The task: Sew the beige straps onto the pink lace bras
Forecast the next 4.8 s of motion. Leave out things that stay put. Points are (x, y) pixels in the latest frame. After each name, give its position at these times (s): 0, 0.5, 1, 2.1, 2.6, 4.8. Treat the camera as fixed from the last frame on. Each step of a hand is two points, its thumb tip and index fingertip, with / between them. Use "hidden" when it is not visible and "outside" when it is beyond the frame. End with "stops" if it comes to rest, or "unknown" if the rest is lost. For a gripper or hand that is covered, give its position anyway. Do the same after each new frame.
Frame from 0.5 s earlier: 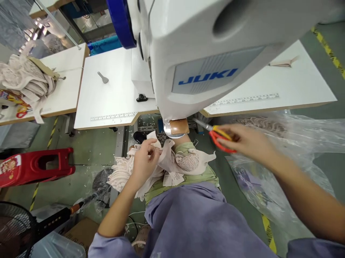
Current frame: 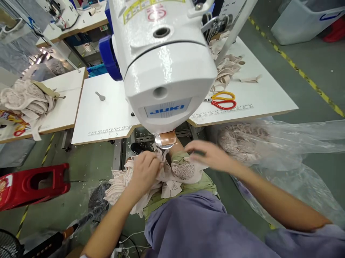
pink lace bra with beige straps: (177, 171) (189, 168) (177, 147) (175, 146) (176, 143) (193, 167)
left hand: (161, 161)/(159, 163) (171, 148)/(171, 161) (166, 144)/(167, 137) (161, 145)/(162, 141) (166, 143)/(169, 140) unknown
right hand: (190, 152)/(185, 145) (178, 141)/(179, 144) (171, 123)/(171, 121) (168, 120)/(169, 120) (170, 121)/(171, 122) (205, 159)/(201, 161)

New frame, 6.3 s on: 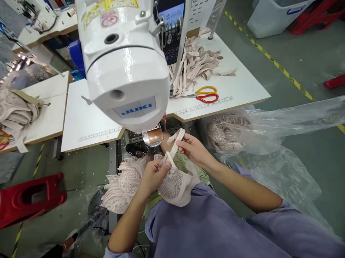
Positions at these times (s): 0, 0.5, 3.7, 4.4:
pink lace bra with beige straps: (175, 181) (174, 176) (162, 156) (161, 146)
left hand: (171, 162)/(163, 172) (169, 161)/(166, 170) (154, 138)/(160, 135) (144, 145)/(148, 144)
right hand: (175, 142)/(175, 141) (177, 144)/(177, 146) (154, 120)/(158, 119) (151, 119)/(150, 117)

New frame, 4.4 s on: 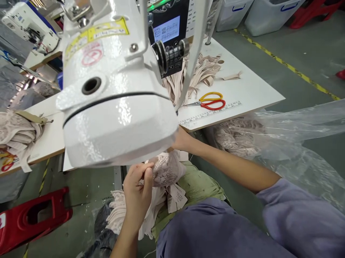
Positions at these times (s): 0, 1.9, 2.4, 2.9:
pink lace bra with beige straps: (168, 169) (176, 164) (174, 163) (168, 167)
left hand: (149, 170)/(154, 166) (170, 166)/(164, 152) (165, 168)/(157, 155) (137, 160)/(145, 155)

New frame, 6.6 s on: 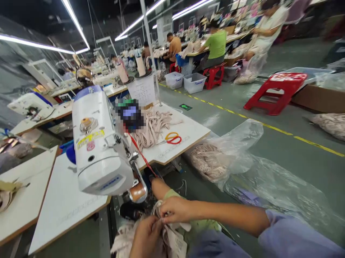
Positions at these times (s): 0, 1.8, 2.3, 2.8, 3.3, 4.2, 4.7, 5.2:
pink lace bra with beige straps: (170, 233) (148, 218) (148, 208) (152, 216) (152, 225) (149, 219) (150, 216) (150, 216)
left hand: (160, 218)/(161, 226) (195, 208)/(188, 206) unknown
right hand: (163, 223)/(163, 221) (164, 230)/(160, 217) (164, 199)/(163, 200) (157, 215)/(157, 212) (157, 216)/(159, 217) (158, 210)/(157, 210) (164, 214)/(163, 216) (162, 215)/(163, 217)

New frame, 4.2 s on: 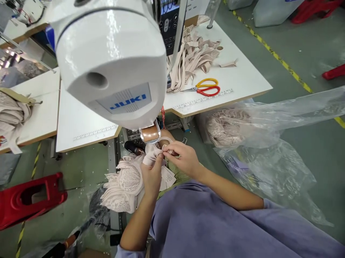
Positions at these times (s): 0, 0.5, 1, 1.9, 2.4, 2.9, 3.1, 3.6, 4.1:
pink lace bra with beige straps: (154, 158) (156, 155) (155, 156) (158, 156) (159, 156) (158, 154) (156, 154) (147, 157) (140, 142)
left hand: (162, 154)/(164, 150) (167, 159)/(168, 161) (164, 158)/(165, 160) (168, 162)/(170, 162) (168, 161)/(167, 164) (166, 157)/(165, 158) (166, 155)/(166, 157) (118, 184)/(119, 146) (151, 154)/(153, 140)
right hand: (165, 153)/(163, 153) (171, 158)/(169, 159) (167, 158)/(168, 159) (174, 159)/(175, 157) (171, 162)/(171, 162) (168, 159)/(168, 161) (166, 156)/(168, 159) (156, 151)/(155, 152) (154, 135)/(158, 137)

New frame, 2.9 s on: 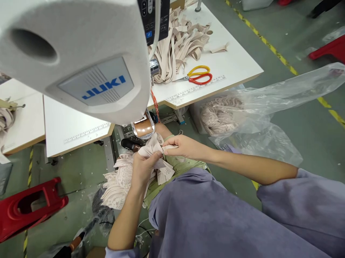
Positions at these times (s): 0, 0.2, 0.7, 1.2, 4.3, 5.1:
pink lace bra with beige straps: (154, 148) (151, 149) (141, 153) (134, 138) (134, 142) (137, 136)
left hand: (162, 151)/(161, 152) (161, 149)/(162, 151) (112, 184)/(112, 145) (147, 150)/(147, 135) (152, 141)/(142, 125) (150, 143)/(127, 127)
right hand: (164, 152)/(165, 155) (162, 150)/(164, 153) (150, 146)/(150, 147) (147, 129)/(151, 131) unknown

